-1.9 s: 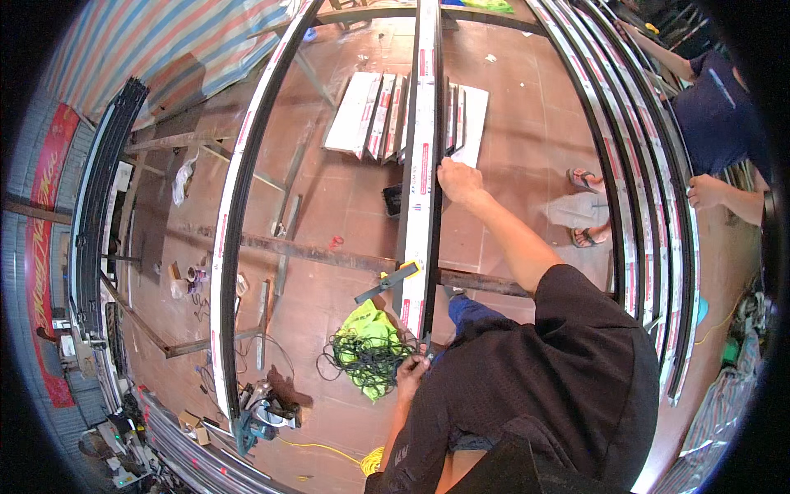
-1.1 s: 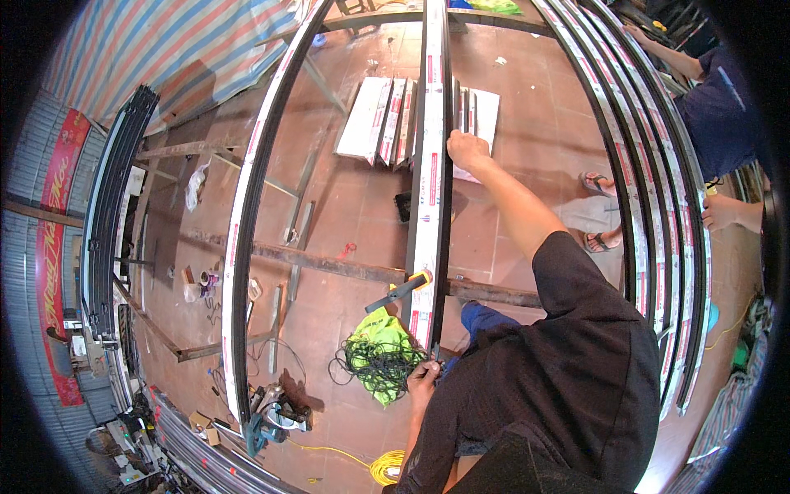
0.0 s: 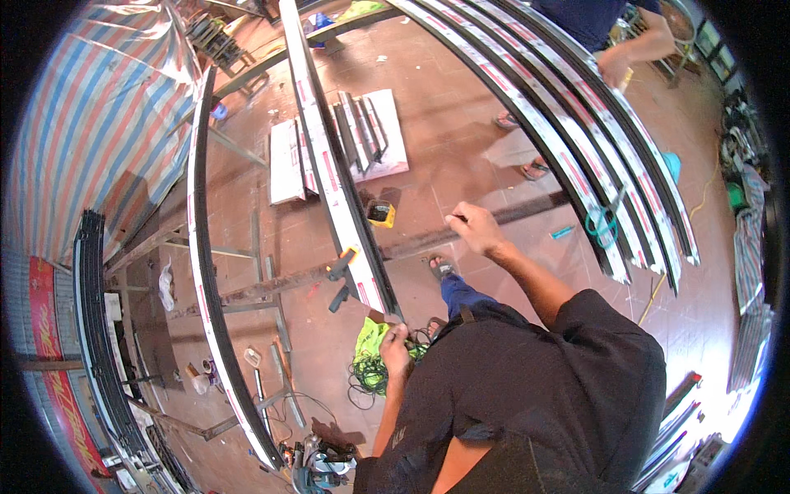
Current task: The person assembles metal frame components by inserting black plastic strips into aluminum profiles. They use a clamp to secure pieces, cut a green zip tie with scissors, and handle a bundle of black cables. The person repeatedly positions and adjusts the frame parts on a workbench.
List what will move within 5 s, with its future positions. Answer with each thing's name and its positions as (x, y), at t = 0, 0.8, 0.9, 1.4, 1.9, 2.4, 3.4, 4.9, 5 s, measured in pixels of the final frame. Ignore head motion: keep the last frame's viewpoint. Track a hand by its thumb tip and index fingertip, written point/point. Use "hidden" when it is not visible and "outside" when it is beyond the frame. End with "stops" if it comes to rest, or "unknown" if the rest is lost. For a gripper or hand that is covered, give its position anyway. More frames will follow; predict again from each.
teal-handled scissors: (605, 219) (605, 219) (605, 219) (605, 219) (598, 225) (623, 219) (460, 331) (449, 330) (450, 330)
long tangled black rubber strip: (377, 368) (414, 340) (415, 342) (405, 344) (429, 351) (412, 364) (378, 389) (375, 396) (375, 395)
left hand: (404, 326)/(410, 328) (382, 322)/(386, 325) (379, 323)/(383, 326) (365, 326)/(372, 330) (385, 326)/(393, 332) (397, 316)/(400, 319) (408, 313)/(409, 312) stops
right hand: (450, 218)/(457, 218) (512, 243)/(513, 242) (512, 243)/(514, 243) (569, 215)/(567, 215) (599, 214)/(607, 202) (627, 204)/(616, 184) (448, 343)/(451, 326) (438, 340)/(458, 328) (445, 341)/(461, 329)

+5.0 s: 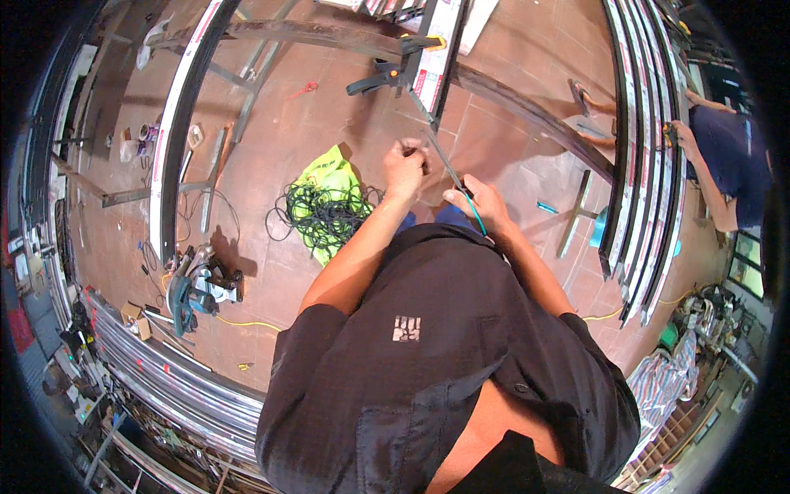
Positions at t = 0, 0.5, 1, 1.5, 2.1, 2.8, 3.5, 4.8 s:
teal-handled scissors: (460, 185) (559, 205) (633, 224) (629, 222) (638, 223) stops
black and orange bar clamp: (397, 64) (397, 64) (397, 64) (397, 64) (408, 68) (392, 83) (324, 121) (381, 113)
long aluminum profile with white film: (441, 49) (441, 49) (441, 49) (441, 49) (441, 49) outside (530, 38) (613, 80)
long tangled black rubber strip: (328, 210) (326, 203) (369, 201) (364, 196) (340, 167) (339, 168) (333, 170) hidden
left hand: (424, 147)/(420, 143) (378, 148)/(392, 158) (376, 171)/(380, 179) (347, 74)/(334, 86) (388, 97)/(372, 99) (378, 103)/(382, 115) (316, 139)/(319, 156) (355, 139)/(336, 151)
right hand: (448, 194)/(465, 195) (546, 191)/(548, 195) (629, 216)/(635, 226) (625, 220)/(634, 222) (461, 102)/(451, 109) (473, 95)/(462, 102) (509, 211)/(501, 215) (587, 178)/(622, 186)

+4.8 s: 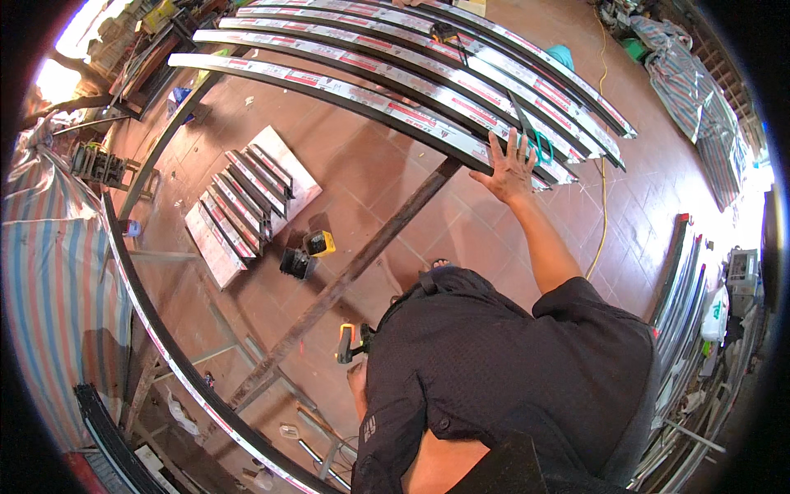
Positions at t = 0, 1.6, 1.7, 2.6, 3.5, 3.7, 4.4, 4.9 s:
black and orange bar clamp: (352, 342) (405, 274) (404, 266) (403, 218) (423, 216) (432, 211) (416, 228) (363, 289)
long aluminum profile with white film: (377, 105) (355, 159) stops
long aluminum profile with white film: (170, 358) (170, 358) (170, 358) (213, 385) (231, 327) (249, 318) (277, 337) (250, 310)
long tangled black rubber strip: hidden (418, 401) (416, 403) (396, 412) (398, 402) (388, 420) (396, 412) (385, 421)
left hand: (363, 354)/(367, 369) (386, 347)/(409, 336) (380, 364)/(399, 352) outside/(359, 485) (358, 450)/(360, 432) (353, 402)/(354, 375) (357, 442)/(365, 430) (340, 376)/(292, 376)
right hand: (473, 174)/(490, 134) (410, 270)/(404, 253) (409, 264)/(402, 247) (374, 191)/(371, 194) (395, 182)/(398, 194) (401, 178)/(406, 188) (369, 206)/(371, 214) (326, 270)/(336, 275)

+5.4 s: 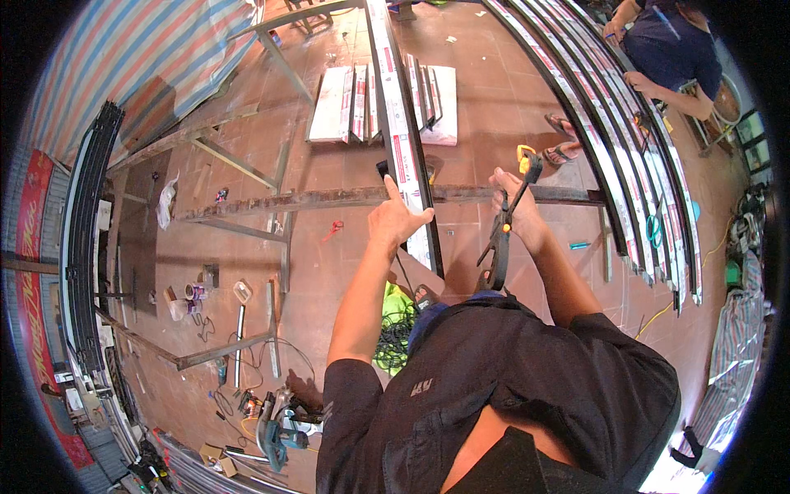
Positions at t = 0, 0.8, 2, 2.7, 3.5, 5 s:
black and orange bar clamp: (510, 210) (544, 217) (380, 239) (405, 206) (391, 209) (393, 212)
long aluminum profile with white film: (397, 123) (416, 138) (417, 149) (416, 139) (420, 93) (434, 186)
long tangled black rubber strip: (395, 327) (398, 320) (383, 341) (385, 324) (393, 307) (446, 376)
left hand: (428, 216)/(380, 180) (416, 200)/(388, 189) (385, 278)/(378, 277) (398, 240)/(390, 239) (394, 239)/(384, 245) (393, 490)/(408, 444)
right hand: (500, 171)/(496, 183) (536, 164)/(526, 174) (415, 161)/(414, 152) (398, 200)/(407, 176) (392, 206)/(404, 181) (474, 283)/(470, 281)

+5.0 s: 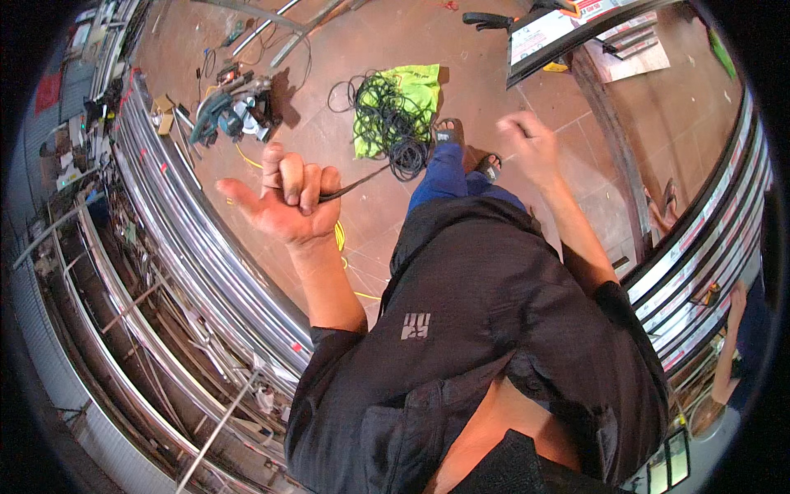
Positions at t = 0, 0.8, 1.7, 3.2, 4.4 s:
long tangled black rubber strip: (385, 136) (301, 301) (330, 241) (400, 147) (404, 155)
left hand: (213, 194)/(270, 151) (177, 396)/(183, 385) (263, 263)/(274, 262) (386, 245)/(382, 244) (397, 251)/(393, 253)
right hand: (505, 126)/(504, 124) (400, 225)/(405, 220) (393, 252)/(394, 255) (435, 161)/(438, 161) (406, 143)/(410, 136)

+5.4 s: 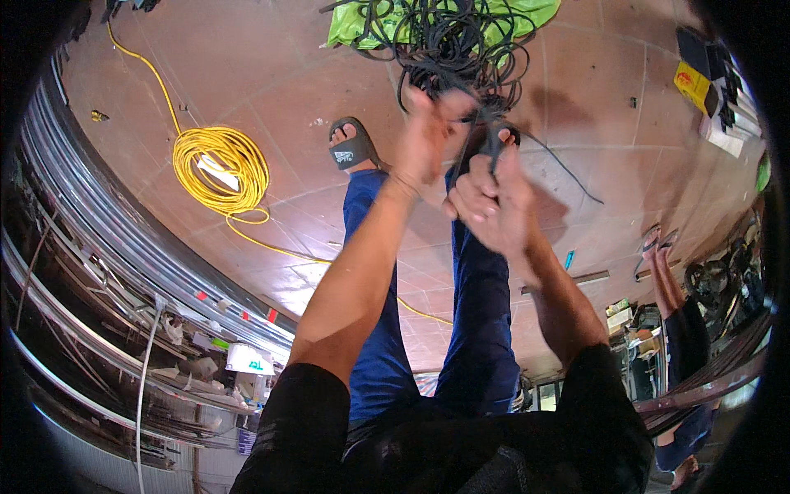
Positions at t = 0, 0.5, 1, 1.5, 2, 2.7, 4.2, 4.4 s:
long tangled black rubber strip: (459, 68) (452, 74) (462, 82) (458, 71) (458, 84) (451, 80) (462, 86) (463, 86)
left hand: (439, 107)/(457, 115) (71, 228)/(206, 104) (342, 19)/(349, 21) (410, 69)/(386, 58) (460, 197)/(454, 192) (467, 185)/(464, 183) stops
right hand: (518, 144)/(493, 178) (488, 254)/(489, 244) (589, 275)/(585, 292) (624, 196)/(615, 175) (482, 55)/(483, 50) (487, 26)/(487, 24) outside outside

